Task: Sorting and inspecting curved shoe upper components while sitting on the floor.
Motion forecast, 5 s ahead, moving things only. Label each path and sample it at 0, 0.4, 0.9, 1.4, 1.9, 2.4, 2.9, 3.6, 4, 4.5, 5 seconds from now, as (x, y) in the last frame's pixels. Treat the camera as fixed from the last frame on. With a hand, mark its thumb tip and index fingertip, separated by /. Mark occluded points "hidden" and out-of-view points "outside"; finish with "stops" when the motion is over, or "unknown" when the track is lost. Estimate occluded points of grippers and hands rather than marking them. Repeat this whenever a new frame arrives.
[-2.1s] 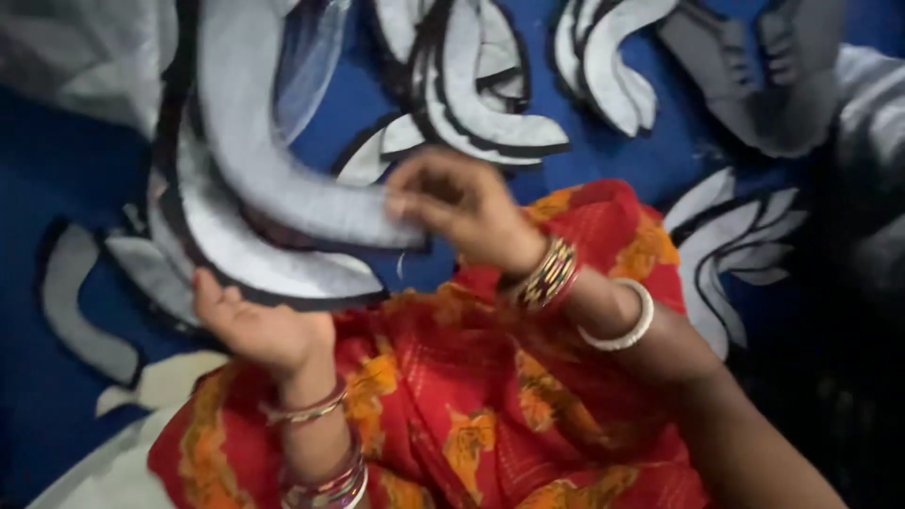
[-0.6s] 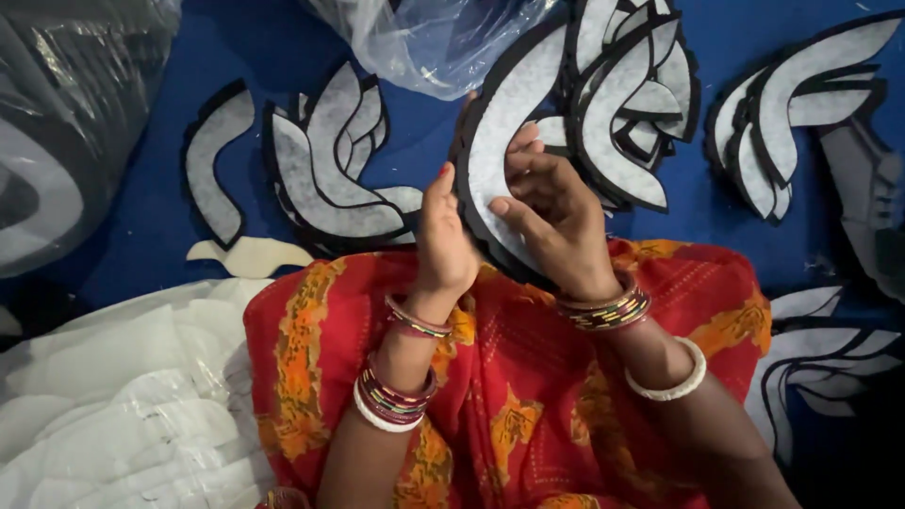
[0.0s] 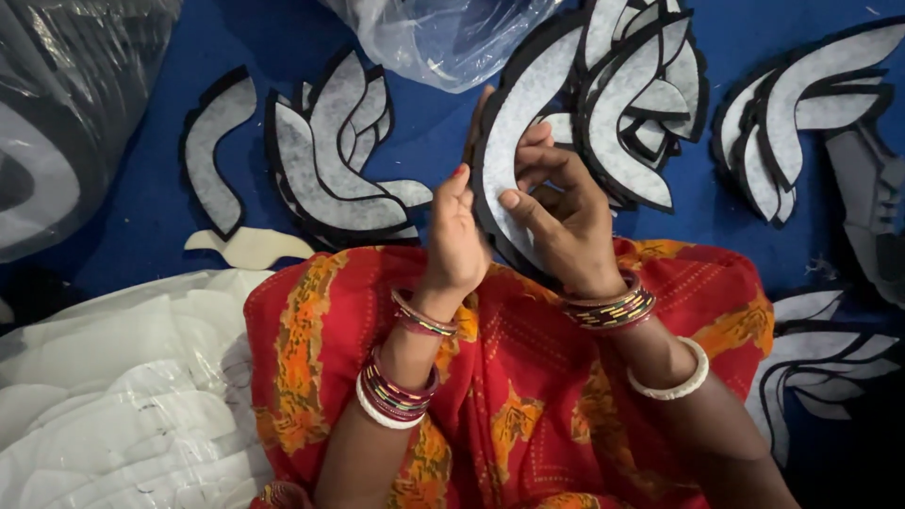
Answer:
curved grey shoe piece with black border: (499, 148) (502, 156) (372, 145) (346, 122) (369, 131) (386, 126) (388, 125) (361, 139) (343, 119) (481, 162) (540, 192)
left hand: (460, 169)/(502, 137) (471, 164)/(497, 102) (355, 146)/(396, 101) (357, 137)/(391, 154) (354, 140)/(396, 91) (360, 132)/(379, 76) (358, 128)/(366, 70) (354, 126)/(390, 94) (350, 128)/(391, 122) (464, 158)/(531, 132) (517, 221)/(565, 181)
right hand: (508, 199)/(521, 159) (508, 204)/(522, 164) (498, 235)/(500, 190) (500, 276)/(505, 207) (510, 205)/(493, 171) (509, 205)/(490, 177) (504, 223)/(490, 172) (494, 252)/(514, 183) (505, 252)/(515, 196) (659, 134)/(663, 92) (676, 129)/(665, 98)

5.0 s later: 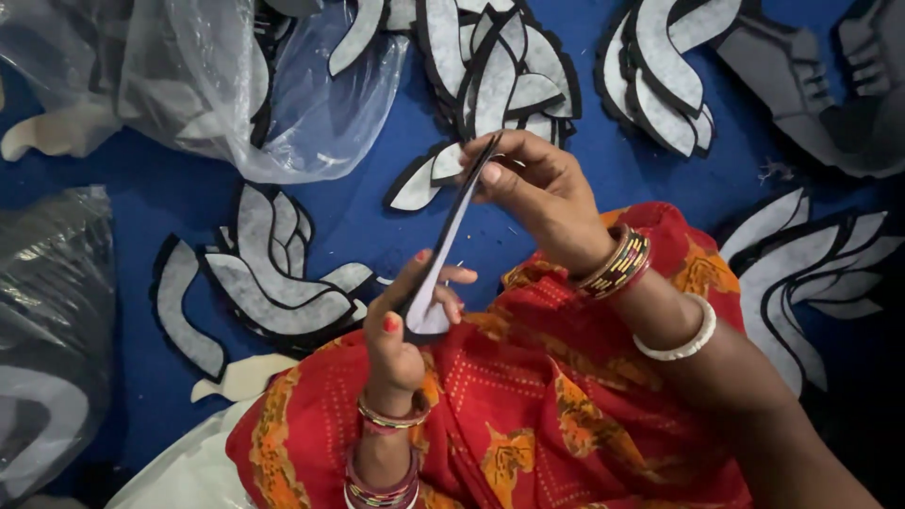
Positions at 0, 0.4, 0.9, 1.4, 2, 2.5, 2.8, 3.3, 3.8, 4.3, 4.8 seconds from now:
curved grey shoe piece with black border: hidden (417, 187) (368, 253) (360, 254) (353, 238) hidden hidden hidden hidden hidden hidden
curved grey shoe piece with black border: (447, 247) (412, 248) (598, 91) (647, 62) stops
curved grey shoe piece with black border: (491, 95) (491, 95) (491, 95) (496, 122) (433, 165) (346, 254) (342, 259) (344, 263) (354, 247) (360, 250) (275, 270)
left hand: (383, 316)/(427, 252) (357, 287)/(427, 239) (338, 273)/(379, 228) (326, 267)/(365, 221) (326, 263)/(363, 222) (341, 265)/(378, 230) (343, 266)/(382, 230) (342, 267)/(389, 234) (345, 271)/(389, 235) (351, 269)/(391, 232) (255, 295)/(275, 245)
right hand: (491, 172)/(473, 148) (490, 175)/(493, 164) outside (521, 175)/(532, 153) (480, 184)/(486, 171) (400, 282)/(398, 250) (401, 275)/(398, 241) (399, 278)/(396, 246) (392, 280)/(388, 251) (395, 280)/(387, 253) (391, 308)/(398, 254)

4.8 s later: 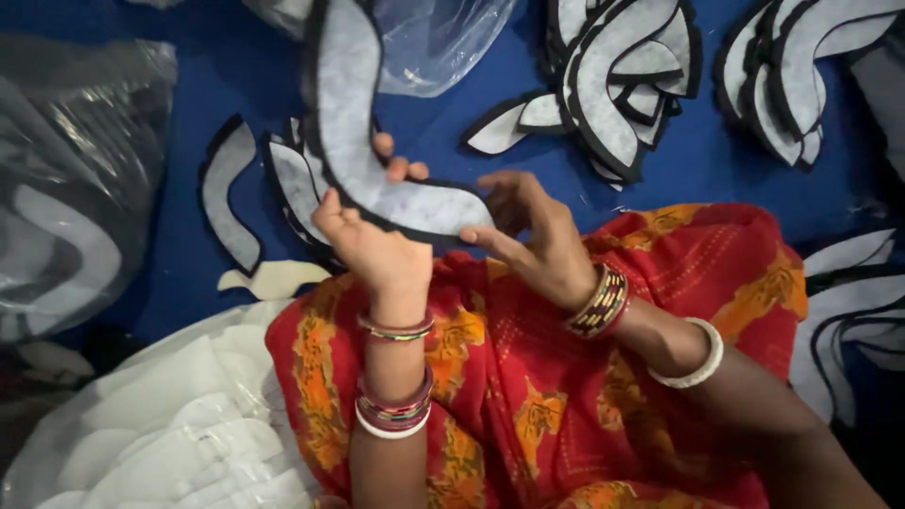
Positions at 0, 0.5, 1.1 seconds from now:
curved grey shoe piece with black border: (353, 163) (322, 138) (346, 158)
left hand: (331, 182)/(364, 134) (313, 178)/(332, 146) (311, 177)/(346, 129)
right hand: (467, 233)/(490, 177) (484, 247)/(484, 192) (481, 218)/(462, 191)

